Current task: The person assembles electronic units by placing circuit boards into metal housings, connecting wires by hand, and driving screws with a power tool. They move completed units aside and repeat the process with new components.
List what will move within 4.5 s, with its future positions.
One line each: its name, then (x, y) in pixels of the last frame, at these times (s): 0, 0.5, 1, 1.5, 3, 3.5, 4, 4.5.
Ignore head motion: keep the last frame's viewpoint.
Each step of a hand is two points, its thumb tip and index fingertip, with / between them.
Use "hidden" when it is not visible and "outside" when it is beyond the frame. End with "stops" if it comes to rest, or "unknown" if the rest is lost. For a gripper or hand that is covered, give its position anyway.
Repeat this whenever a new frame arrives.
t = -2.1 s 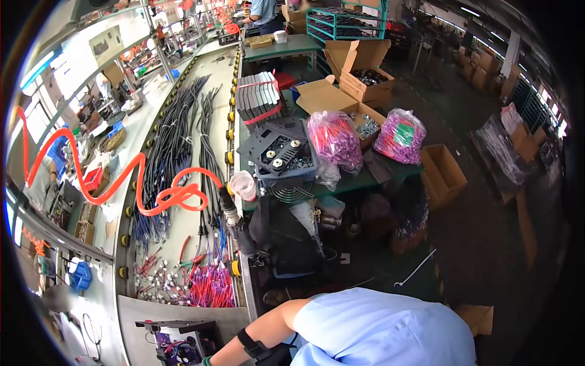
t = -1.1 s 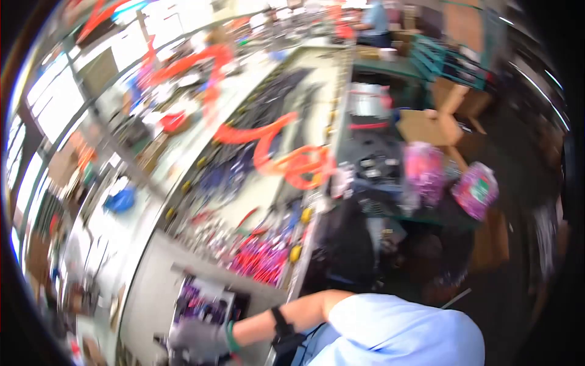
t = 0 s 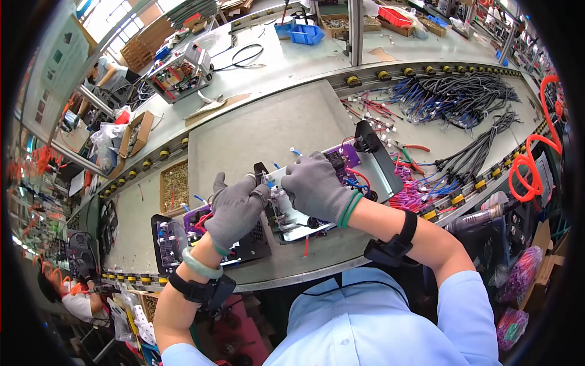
metal housing with purple circuit board: (327, 186) (325, 184) (325, 185) (326, 183) (323, 201) stops
right hand: (292, 192)/(294, 189) (289, 192)/(291, 186) (289, 191)/(293, 188) (290, 190)/(292, 187) (286, 223)/(283, 220) (315, 271)/(306, 260) (323, 277)/(310, 269) (318, 280)/(305, 273)

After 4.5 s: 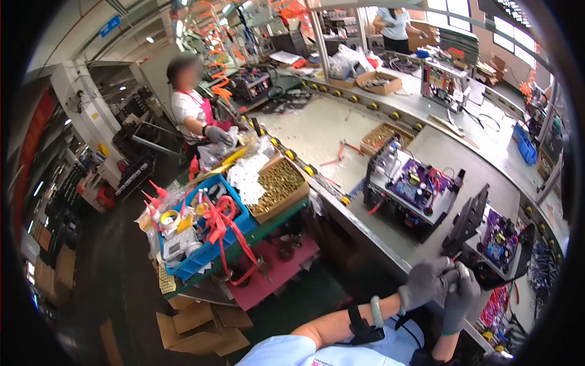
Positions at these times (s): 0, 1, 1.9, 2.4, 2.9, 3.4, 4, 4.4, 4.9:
left hand: (458, 273)/(451, 272) (450, 279)/(445, 274) (481, 226)/(480, 193) (484, 223)/(471, 210) (485, 221)/(473, 208) (486, 207)/(483, 201) (494, 202)/(497, 181) (486, 279)/(497, 268) (475, 284)/(480, 277)
right hand: (457, 279)/(460, 264) (454, 284)/(455, 270) (489, 216)/(486, 213) (488, 213)/(482, 212) (489, 212)/(484, 212) (535, 198)/(531, 198) (504, 294)/(503, 293) (511, 264)/(514, 259) (522, 277)/(520, 279)

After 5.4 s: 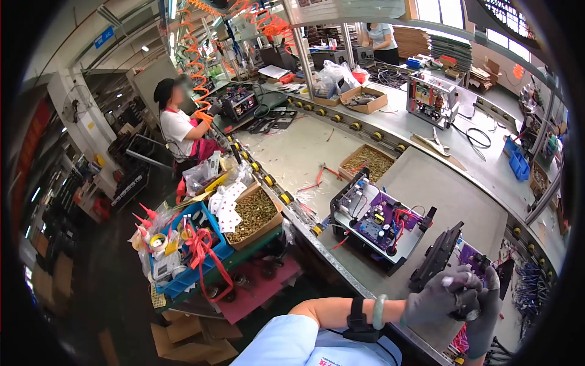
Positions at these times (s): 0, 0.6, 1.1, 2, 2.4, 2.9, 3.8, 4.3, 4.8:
thin wire with white connectors: (466, 279) (471, 225) (471, 247) (474, 247) (474, 250) (466, 252) (456, 245) (457, 242) (458, 240)
left hand: (471, 292)/(475, 286) (481, 238)/(484, 237) (473, 258)/(474, 257) (471, 262)/(467, 251) (490, 255)/(494, 236) (472, 255)/(475, 252) (456, 248)/(443, 239) (456, 253)/(449, 246) (457, 255)/(450, 245)
right hand: (473, 296)/(490, 268) (497, 278)/(506, 261) (501, 277)/(502, 268) (501, 278)/(501, 269) (499, 278)/(500, 270) (468, 263)/(468, 257) (465, 245)/(466, 243) (469, 254)/(470, 243) (494, 300)/(495, 301)

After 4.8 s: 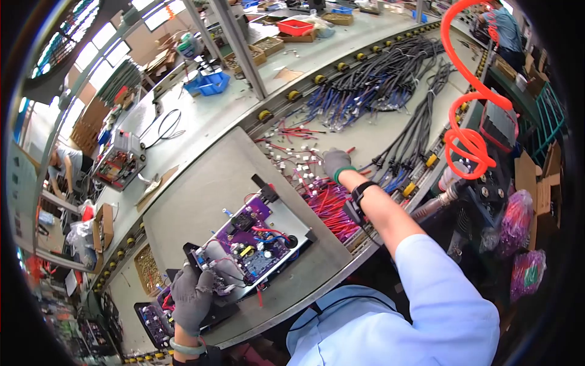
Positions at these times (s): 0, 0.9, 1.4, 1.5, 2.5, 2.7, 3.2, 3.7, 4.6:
red wire with pink sleeves: hidden (325, 191) (295, 124) (258, 145) (201, 248) (205, 245) (235, 231) (239, 227) (232, 225)
red wire with pink sleeves: hidden (325, 191) (296, 129) (260, 149) (252, 221) (255, 221) (251, 229) (257, 240) (250, 228)
left hand: (209, 273)/(201, 271) (207, 273)/(197, 274) (202, 268)/(179, 245) (220, 261)/(210, 239) (221, 250)/(222, 244) (222, 247)/(223, 242) (244, 239)/(245, 236) stops
right hand: (325, 162)/(327, 158) (344, 201)/(342, 199) (295, 146)/(299, 148) (268, 181)/(268, 181) (259, 232)/(248, 231) (261, 232)/(249, 232) (259, 236)/(251, 231) (256, 235)/(250, 234) (258, 232)/(256, 230)

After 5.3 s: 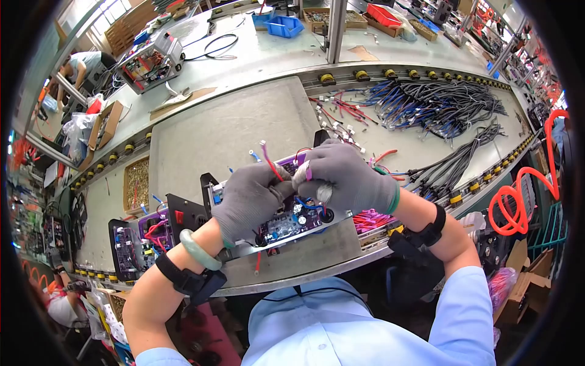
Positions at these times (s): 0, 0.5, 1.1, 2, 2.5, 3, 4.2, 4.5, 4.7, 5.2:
metal housing with purple circuit board: (282, 206) (282, 206) (282, 206) (278, 203) (281, 199) (283, 203) (283, 200) (288, 190) (278, 191) (272, 181)
red wire with pink sleeves: (272, 165) (286, 177) (304, 182) (313, 154) (309, 160) (306, 155) (320, 159) (296, 154) stops
red wire with pink sleeves: (309, 171) (312, 169) (314, 168) (313, 157) (309, 163) (310, 166) (322, 164) (298, 162) stops
left hand: (289, 182)/(286, 183) (296, 185)/(292, 184) (318, 195)/(324, 182) (305, 171)/(306, 169) (309, 162)/(306, 156) (304, 165)/(297, 166) (320, 164)/(310, 166) (210, 190)/(210, 156) (130, 238)/(120, 217) (153, 247)/(151, 233)
right hand: (309, 195)/(302, 192) (309, 184)/(304, 178) (331, 182)/(331, 167) (333, 156)/(338, 156) (339, 162)/(342, 156) (336, 161)/(340, 155) (336, 160)/(339, 156) (352, 154)/(349, 148) (342, 149)/(340, 140) (362, 145)/(362, 139)

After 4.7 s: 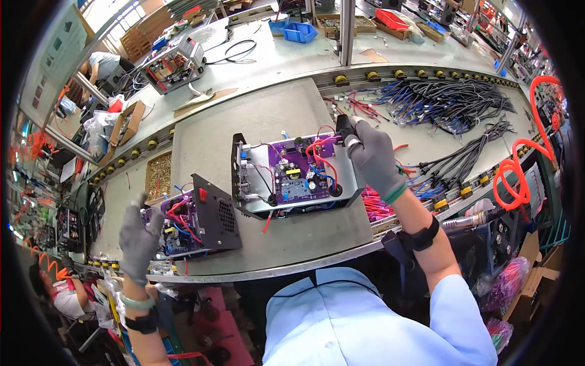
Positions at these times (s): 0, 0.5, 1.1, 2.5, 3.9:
green and red handled cutters: hidden hidden (396, 166) (314, 215) (235, 275)
left hand: (155, 212)/(147, 193) (177, 224)/(175, 212) (145, 243)/(153, 237) (282, 221)/(283, 211) (190, 281)/(182, 276)
right hand: (353, 132)/(351, 125) (373, 136)/(373, 132) (410, 163)/(406, 152) (325, 233)/(325, 201) (243, 292)/(243, 285)

